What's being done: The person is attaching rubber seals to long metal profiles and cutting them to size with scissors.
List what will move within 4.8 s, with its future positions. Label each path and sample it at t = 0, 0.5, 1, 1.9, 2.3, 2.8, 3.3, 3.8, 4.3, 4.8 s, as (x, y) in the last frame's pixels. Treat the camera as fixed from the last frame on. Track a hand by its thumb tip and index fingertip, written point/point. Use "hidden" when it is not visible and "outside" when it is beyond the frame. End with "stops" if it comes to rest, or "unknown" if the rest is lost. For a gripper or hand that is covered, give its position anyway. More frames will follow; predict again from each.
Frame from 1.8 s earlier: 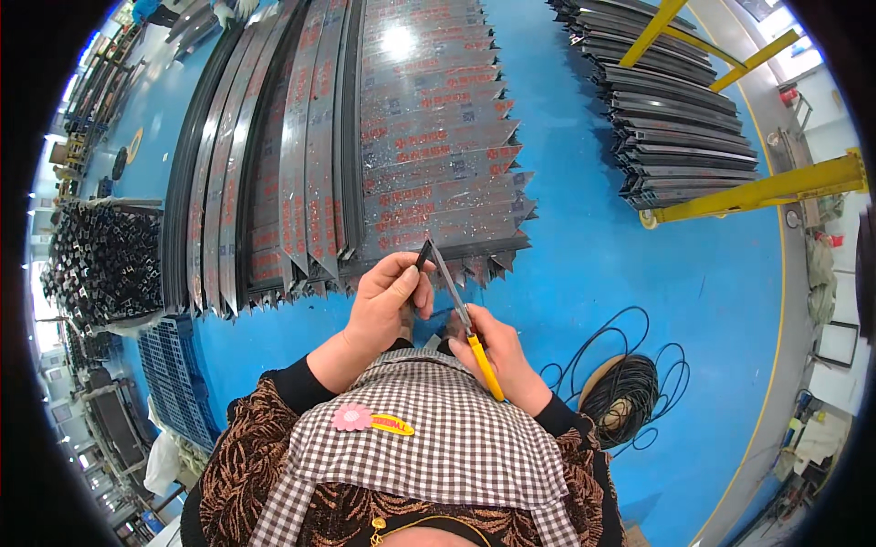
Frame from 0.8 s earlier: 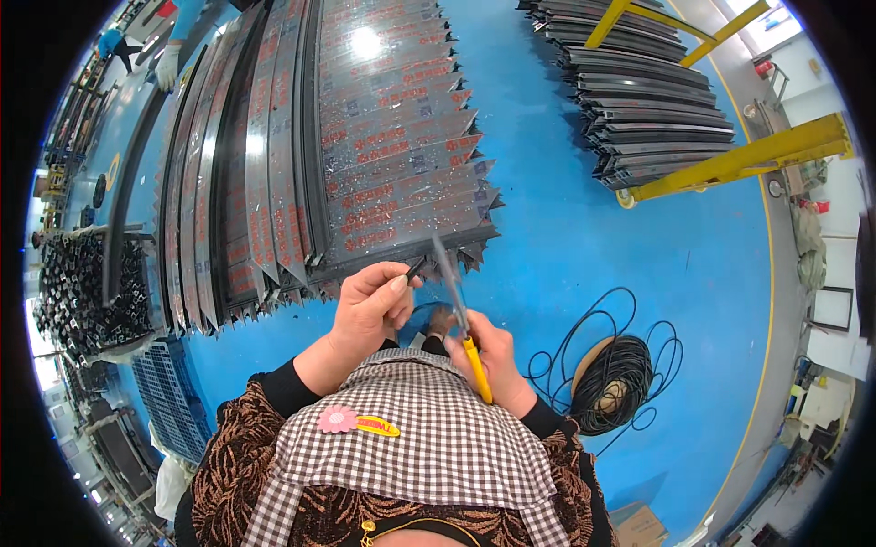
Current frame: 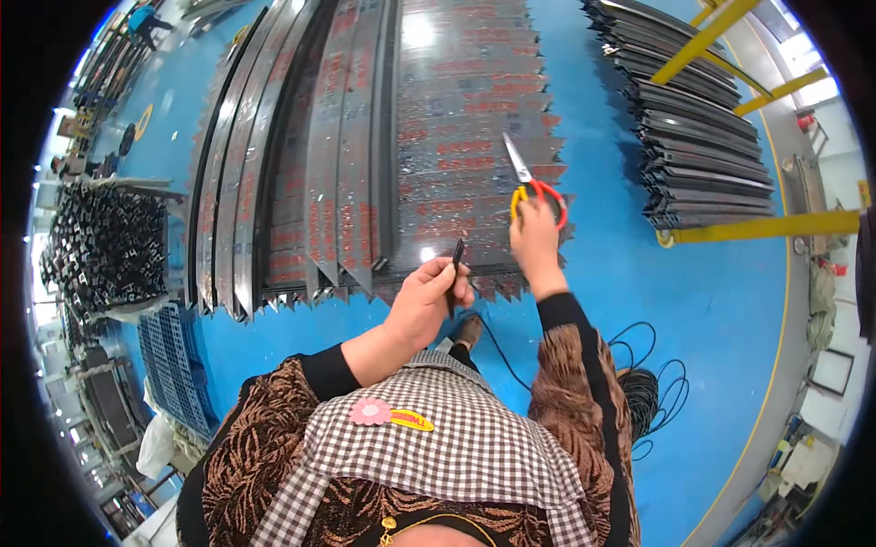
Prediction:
black rubber seal strip: (454, 265) (395, 220) (399, 219) (429, 203) (449, 220) (473, 242) (483, 301) (509, 360) (506, 366) (486, 367)
long dark metal profile: (386, 123) (386, 123) (386, 123) (403, 72) (425, 75) (454, 108) (461, 141) stops
left hand: (452, 266)/(463, 268) (328, 206)/(308, 180) (376, 223)/(376, 203) (412, 121)/(414, 108) (420, 154)/(429, 129) (470, 178)/(460, 153) (474, 295)/(486, 284) (501, 381)/(511, 375) (504, 377)/(521, 367) (459, 246)/(492, 226)
right hand: (513, 221)/(515, 210) (389, 236)/(398, 231) (387, 232)/(398, 235) (420, 224)/(442, 216) (439, 252)/(457, 246) (467, 266)/(486, 262) (472, 326)/(477, 319) (489, 371)/(495, 360) (501, 380)/(503, 370) (481, 383)/(484, 379)

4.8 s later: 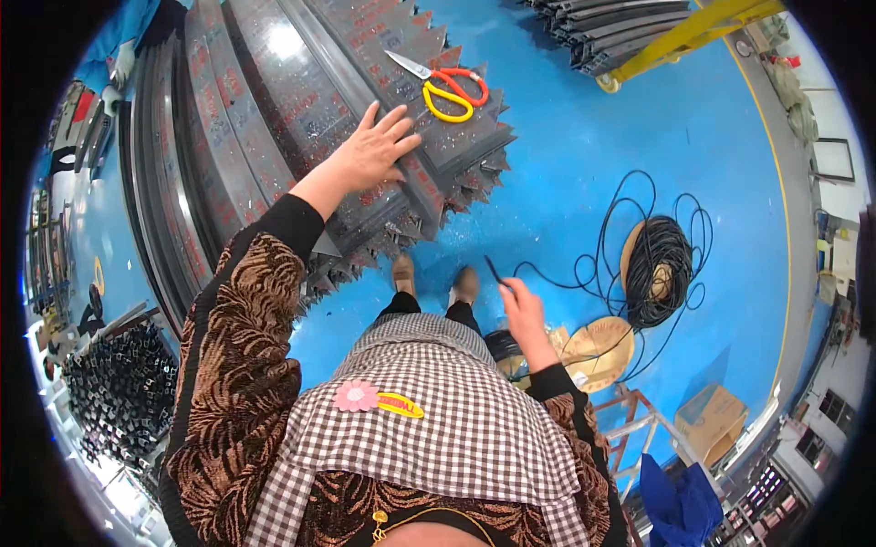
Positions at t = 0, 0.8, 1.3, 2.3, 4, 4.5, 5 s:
black rubber seal strip: (498, 276) (457, 249) (455, 243) stops
right hand: (501, 294)/(503, 289) (466, 265)/(467, 264) (461, 255)/(461, 247) (465, 252)/(458, 236) stops

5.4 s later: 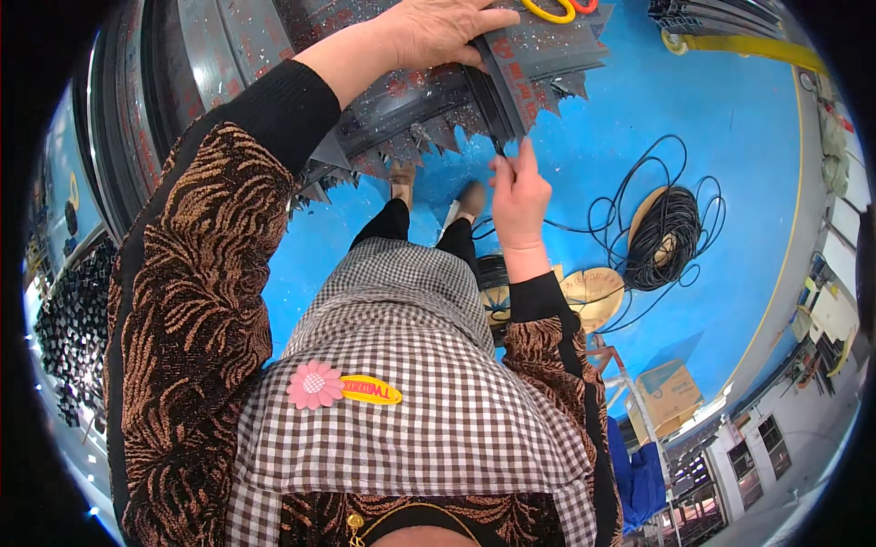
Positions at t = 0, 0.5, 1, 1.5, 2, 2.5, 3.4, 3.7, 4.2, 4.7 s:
black rubber seal strip: (501, 155) (500, 153) (504, 183) (495, 153) (500, 166) (518, 167) (520, 168) (513, 155) (515, 161) (512, 163)
left hand: (481, 54)/(514, 20) (467, 58)/(519, 24) (465, 76)/(502, 23) (473, 79)/(508, 19) (477, 84)/(509, 25) (493, 87)/(512, 35) (520, 32)/(522, 18) (512, 31)/(514, 16) (500, 48)/(509, 19) unknown
right hand: (502, 165)/(510, 147) (498, 166)/(494, 166) (496, 175)/(491, 175) (496, 166)/(494, 175) (505, 182)/(501, 192) (522, 183)/(513, 198) (516, 154)/(516, 170) stops

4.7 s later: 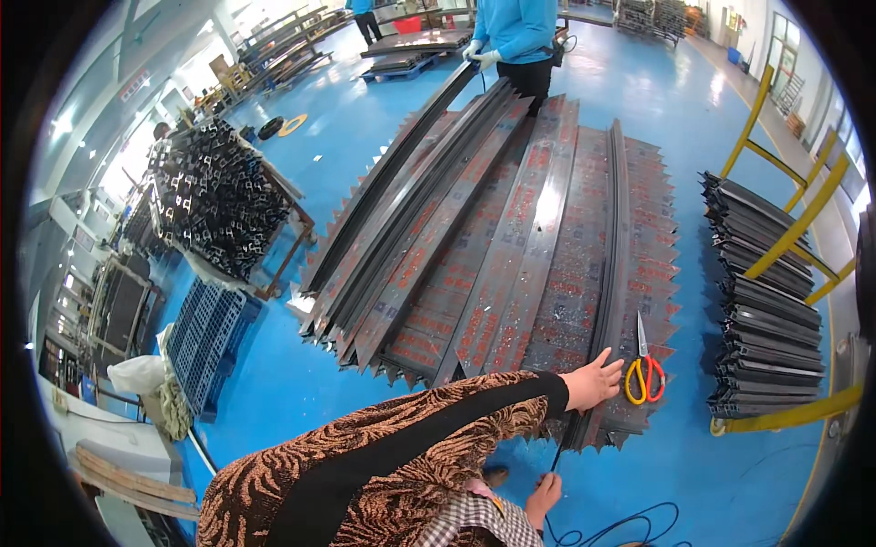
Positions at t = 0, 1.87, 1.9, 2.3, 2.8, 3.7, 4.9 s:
right hand: (558, 464)/(548, 468) (539, 482)/(534, 481) (536, 486)/(531, 485) (540, 481)/(535, 482) (548, 467)/(546, 467) (551, 468)/(541, 470) (558, 478)/(562, 468)

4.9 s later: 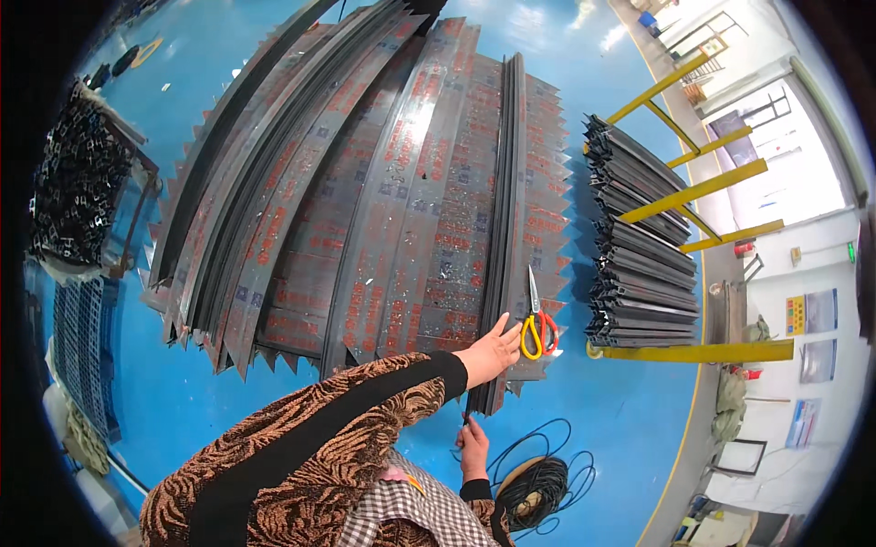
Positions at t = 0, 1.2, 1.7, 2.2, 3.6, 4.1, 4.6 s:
scissors with red and yellow handles: (537, 317) (536, 314) (475, 467) (424, 456) (423, 482) (488, 437) (531, 348)
black rubber seal strip: (467, 418) (459, 424) (492, 439) (464, 430) (495, 440) (441, 462) (408, 446)
left hand: (501, 360)/(513, 350) (437, 419)/(432, 393) (476, 437)/(482, 428) (463, 419)/(467, 421) (484, 425)/(489, 427) (409, 452)/(415, 454) (374, 451)/(387, 453)
right hand: (465, 429)/(465, 418) (531, 334)/(540, 311) (461, 480)/(466, 464) (406, 463)/(417, 448) (404, 476)/(417, 470) (467, 440)/(491, 423) (528, 356)/(537, 354)

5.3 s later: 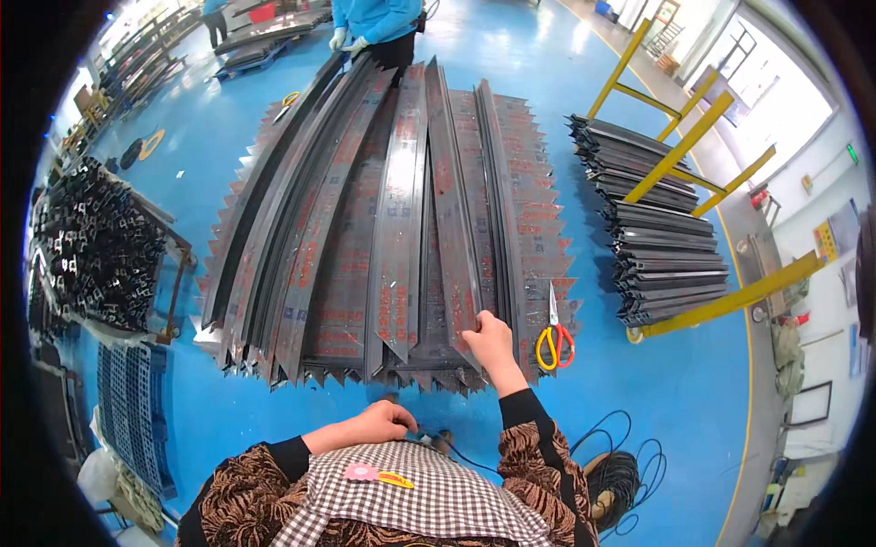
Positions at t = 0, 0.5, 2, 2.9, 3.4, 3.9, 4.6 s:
black rubber seal strip: (424, 435) (406, 427) (503, 478) (506, 428) (488, 367) (503, 426) (511, 466)
long dark metal profile: (452, 205) (462, 209) (455, 263) (455, 263) (455, 263) (454, 272) (477, 283)
left hand: (401, 433)/(412, 434) (384, 423)/(395, 427) (508, 495)/(505, 495) (514, 436)/(513, 439) (474, 260)/(469, 258) (458, 242)/(442, 227) (476, 230)/(464, 231)
right hand: (467, 335)/(479, 331) (464, 376)/(469, 375) (497, 494)/(493, 484) (502, 446)/(499, 436) (481, 376)/(489, 375) (454, 428)/(467, 428) (475, 518)/(492, 510)

